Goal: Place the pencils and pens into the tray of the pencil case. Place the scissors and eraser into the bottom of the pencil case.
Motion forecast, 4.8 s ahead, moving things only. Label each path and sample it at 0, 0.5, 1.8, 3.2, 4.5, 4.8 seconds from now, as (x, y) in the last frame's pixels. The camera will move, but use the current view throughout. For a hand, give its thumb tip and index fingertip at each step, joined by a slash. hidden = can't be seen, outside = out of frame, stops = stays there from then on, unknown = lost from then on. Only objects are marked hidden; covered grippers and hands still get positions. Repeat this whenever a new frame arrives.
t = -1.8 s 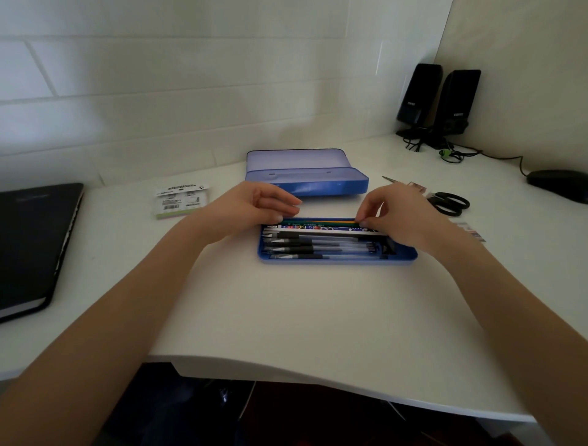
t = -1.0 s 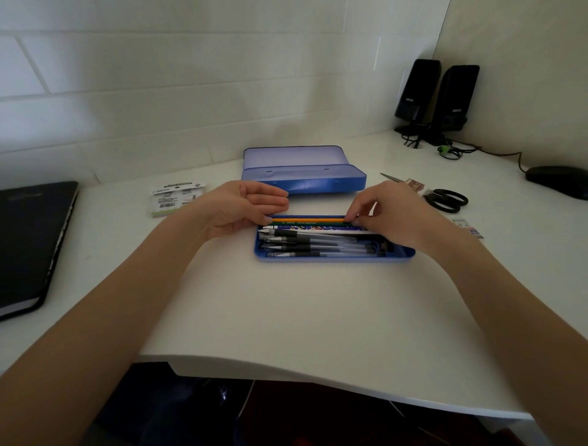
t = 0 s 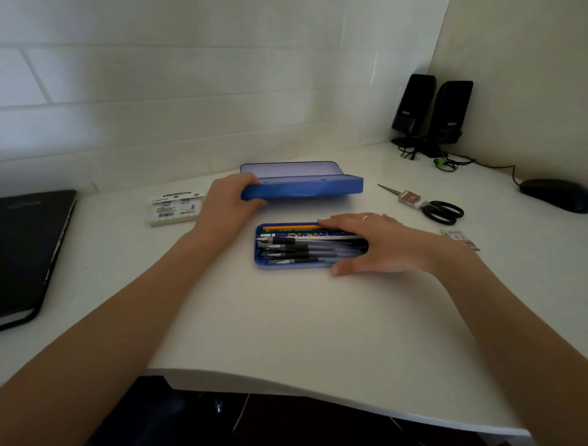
blue pencil case with hinged lid: (300, 182) (292, 135) (323, 220) (320, 224) stops
blue pen tray: (326, 246) (320, 207) hidden hidden hidden hidden
black-handled scissors: (427, 206) (427, 206) (427, 206) (417, 183) (326, 248) (326, 250)
left hand: (260, 201)/(257, 191) (247, 163)/(239, 158) (304, 210)/(280, 226) (256, 201)/(251, 206) (254, 197)/(253, 198) (255, 198)/(253, 199)
right hand: (329, 267)/(318, 218) (348, 215)/(337, 208) (385, 210)/(373, 192) (416, 189)/(418, 181) (342, 240)/(337, 240) (340, 249)/(334, 242)

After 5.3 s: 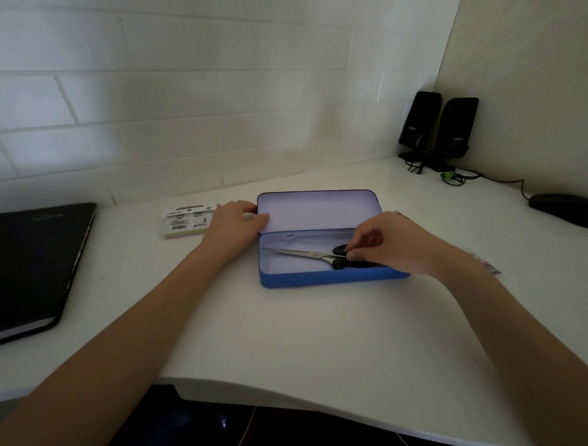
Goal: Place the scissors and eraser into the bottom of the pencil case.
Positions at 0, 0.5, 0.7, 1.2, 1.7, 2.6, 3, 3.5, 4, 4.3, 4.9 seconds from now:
white eraser in printed sleeve: (486, 265) (486, 265) (478, 267) (447, 272) (385, 250) (393, 259) stops
small eraser in brown sleeve: (399, 220) (399, 220) (399, 220) (399, 220) hidden hidden (374, 209) (364, 227) (376, 239) stops
right hand: (344, 255)/(344, 255) (432, 227)/(437, 215) (449, 253)/(456, 240) (421, 264)/(421, 247) (372, 228)/(373, 229) (388, 222)/(383, 209) (374, 216)/(367, 200) (363, 229)/(352, 223) (364, 245)/(357, 245) (371, 238)/(359, 237) (378, 255)/(361, 236)

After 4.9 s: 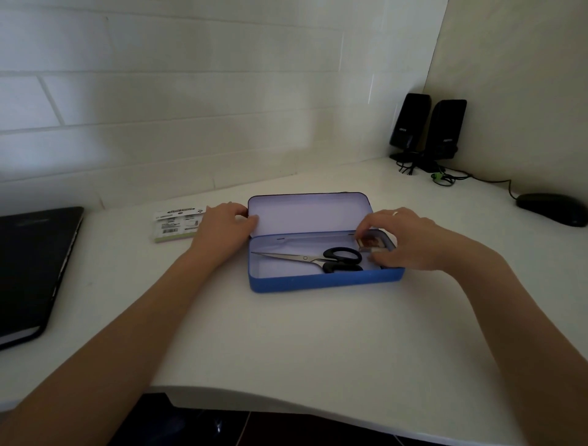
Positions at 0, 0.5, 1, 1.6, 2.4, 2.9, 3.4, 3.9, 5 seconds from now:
black-handled scissors: (320, 260) (320, 260) (333, 260) (338, 260) stops
pack of sticky notes: (178, 224) (178, 224) (178, 224) (188, 220) (285, 240) (292, 247) (295, 249) (296, 257) (347, 249)
left hand: (252, 212)/(251, 219) (254, 212)/(252, 218) (254, 212)/(251, 214) (221, 232)/(180, 201) (308, 262)/(305, 223) (317, 270)/(317, 225) (322, 270)/(324, 229) (318, 267)/(323, 242) (247, 188)/(252, 209)
right hand: (370, 256)/(354, 237) (359, 256)/(348, 243) (345, 269)/(335, 253) (366, 214)/(355, 207) (363, 218)/(353, 209) (356, 228)/(348, 217) (354, 230)/(346, 220) (354, 232)/(345, 223) (378, 230)/(370, 204)

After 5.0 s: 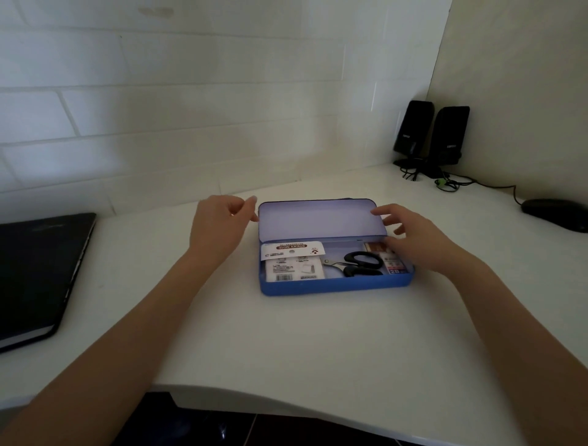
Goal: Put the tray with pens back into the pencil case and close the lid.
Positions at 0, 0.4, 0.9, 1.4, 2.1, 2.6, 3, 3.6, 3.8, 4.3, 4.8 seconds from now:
blue pencil case with hinged lid: (328, 246) (379, 243) (384, 243) (373, 238) (323, 242) (320, 238) (322, 238) (339, 238) stops
blue pen tray: hidden (290, 218) (295, 209) (298, 175) (333, 230) (322, 246) (323, 248) (343, 247) stops
left hand: (251, 195)/(255, 215) (283, 237)/(277, 206) (291, 229)/(263, 194) (277, 199)/(257, 170) (304, 244)/(301, 206) (283, 264)/(290, 224) (276, 273)/(292, 224) (296, 277)/(310, 228) (281, 271)/(302, 226) stops
right hand: (379, 236)/(372, 210) (421, 238)/(426, 209) (433, 239)/(436, 216) (418, 233)/(425, 228) (402, 221)/(382, 216) (378, 221)/(370, 226) (380, 225)/(371, 231) (398, 218)/(388, 222) (390, 208)/(383, 212) (365, 236)/(367, 236) (386, 218)/(374, 202)

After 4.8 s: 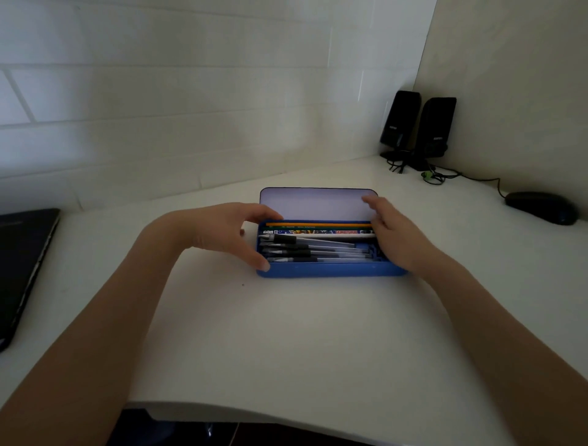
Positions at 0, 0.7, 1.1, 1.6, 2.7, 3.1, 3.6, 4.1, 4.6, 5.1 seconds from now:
left hand: (268, 268)/(286, 224) (266, 269)/(285, 224) (263, 269)/(283, 217) (261, 273)/(282, 220) (267, 231)/(272, 219) (271, 238)/(271, 234) (265, 242)/(278, 238) (273, 243)/(281, 238) (276, 240)/(281, 238) (272, 248)/(276, 240)
right hand: (374, 213)/(362, 196) (386, 217)/(382, 204) (387, 214)/(383, 205) (383, 208)/(386, 200) (348, 242)/(352, 243) (348, 242)/(352, 243) (353, 238)/(346, 243) (348, 248)/(353, 242) (345, 244)/(349, 246) (341, 246)/(347, 247)

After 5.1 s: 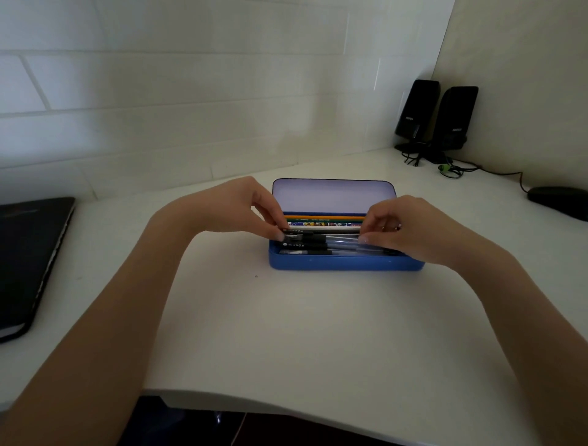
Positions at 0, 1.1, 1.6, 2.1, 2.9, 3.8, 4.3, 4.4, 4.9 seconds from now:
left hand: (286, 240)/(290, 232) (280, 230)/(290, 230) (289, 235)/(292, 230) (289, 245)/(291, 229) (287, 239)/(294, 232) (297, 235)/(296, 235) (299, 240)/(298, 235) stops
right hand: (356, 239)/(362, 240) (362, 238)/(364, 241) (358, 235)/(361, 235) (382, 248)/(387, 247) (370, 247)/(379, 248) (377, 242)/(383, 240) (375, 255)/(379, 252) (378, 259)/(378, 256) (376, 241)/(380, 249)

